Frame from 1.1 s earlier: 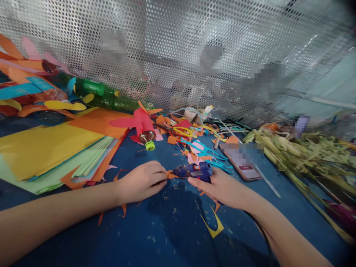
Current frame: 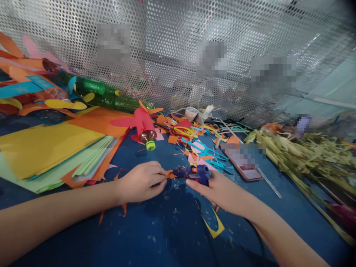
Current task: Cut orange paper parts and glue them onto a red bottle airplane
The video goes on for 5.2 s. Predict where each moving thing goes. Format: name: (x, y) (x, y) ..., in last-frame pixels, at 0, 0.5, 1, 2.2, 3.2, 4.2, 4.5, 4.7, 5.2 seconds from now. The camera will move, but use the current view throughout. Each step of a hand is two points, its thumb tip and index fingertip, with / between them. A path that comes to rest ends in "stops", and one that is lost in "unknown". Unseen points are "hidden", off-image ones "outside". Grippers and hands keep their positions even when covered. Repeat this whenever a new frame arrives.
dark blue hot glue gun: (195, 174) (194, 174) (195, 174) (199, 159) (179, 175) (173, 177) (172, 177) (174, 174) (172, 178)
orange paper propeller: (170, 174) (170, 175) (170, 175) (160, 176) stops
left hand: (167, 181)/(170, 185) (168, 181)/(171, 185) (168, 181)/(171, 184) (147, 146)/(156, 141) (150, 152)/(157, 147) (150, 150)/(156, 143) stops
right hand: (189, 180)/(189, 185) (189, 181)/(191, 188) (189, 181)/(191, 186) (191, 164)/(194, 176) (172, 179)/(179, 180) (174, 178)/(177, 181) stops

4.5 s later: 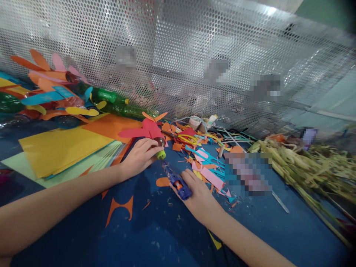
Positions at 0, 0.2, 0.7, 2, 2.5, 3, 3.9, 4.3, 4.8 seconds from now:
dark blue hot glue gun: (177, 183) (179, 180) (177, 184) (195, 168) (197, 172) stops
orange paper propeller: (166, 182) (166, 182) (166, 182) (166, 182) (172, 182) (158, 167) (157, 157) stops
right hand: (179, 183)/(181, 188) (178, 182)/(182, 187) (177, 183)/(181, 189) (192, 180)/(192, 173) (180, 186)/(179, 184) (167, 164)/(166, 164) (165, 155)/(166, 155) (163, 157)/(166, 155) (160, 157)/(165, 154)

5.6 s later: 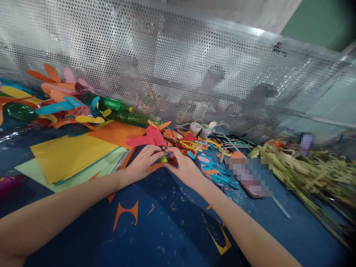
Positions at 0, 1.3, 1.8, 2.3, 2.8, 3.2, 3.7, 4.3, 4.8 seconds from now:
orange paper propeller: (162, 165) (154, 161) (149, 164) (143, 168) (147, 159) (148, 146) (145, 138) (138, 145) (135, 144)
red bottle airplane: (155, 136) (152, 136) (159, 142) (168, 148) (173, 145) (178, 137) (172, 138) (168, 144) (164, 143)
left hand: (161, 166)/(168, 155) (154, 146)/(148, 142) unknown
right hand: (166, 164)/(165, 152) (173, 164)/(168, 158) (178, 156)/(174, 153) (185, 152)/(183, 147) (190, 145)/(191, 141) (195, 141)/(197, 136) (194, 143)/(198, 134) (189, 151)/(192, 141) (188, 148)/(190, 140)

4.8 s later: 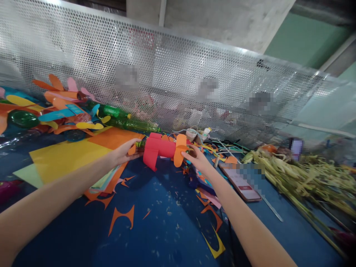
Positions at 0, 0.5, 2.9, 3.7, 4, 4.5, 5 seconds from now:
dark blue hot glue gun: (196, 180) (196, 180) (199, 176) (208, 167) (203, 167) stops
orange paper propeller: (132, 149) (130, 149) (126, 145) stops
red bottle airplane: (160, 148) (157, 148) hidden (152, 147) stops
right hand: (182, 152)/(185, 145) (182, 155)/(183, 145) (206, 193)/(210, 186) (216, 180)/(214, 173) (207, 174)/(208, 169) (191, 147)/(190, 142) (187, 139)/(188, 135)

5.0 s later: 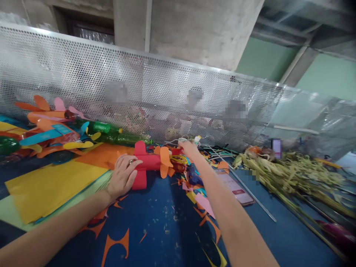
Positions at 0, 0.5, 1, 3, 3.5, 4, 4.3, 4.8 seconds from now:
red paper rectangle: (177, 151) (176, 207) (175, 214) (177, 215) (176, 214) (178, 215) (178, 215) (180, 209)
left hand: (134, 172)/(142, 163) (162, 189)/(166, 185) (166, 208)/(171, 207) (163, 218)/(170, 218) (164, 216)/(166, 218) (165, 210)/(162, 216) (165, 210)/(162, 215) (167, 207)/(173, 196)
right hand: (179, 149)/(179, 145) (179, 197)/(173, 192) (183, 209)/(178, 208) (195, 220)/(185, 223) (185, 217)/(169, 208) (199, 214)/(187, 216) (196, 202)/(188, 202) (185, 210)/(184, 204)

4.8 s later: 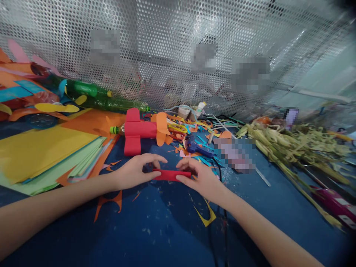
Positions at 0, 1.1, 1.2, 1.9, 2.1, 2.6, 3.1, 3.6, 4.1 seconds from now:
red paper rectangle: (172, 176) (174, 161) (173, 161) (164, 173) (164, 174) (170, 170) (172, 161) (169, 173) (166, 176)
left hand: (159, 172)/(166, 162) (160, 168)/(162, 159) (160, 166)/(161, 158) (162, 182)/(163, 172) (159, 180)/(163, 174) (165, 180)/(166, 172) (166, 173)/(164, 173) (161, 165)/(163, 165) (165, 176)/(165, 173)
right hand: (179, 176)/(178, 170) (198, 154)/(188, 144) (192, 155)/(187, 145) (176, 173)/(179, 170) (173, 179)/(175, 169) (174, 176)/(178, 165) (186, 159)/(189, 153) (181, 166)/(182, 161) (176, 171)/(177, 166)

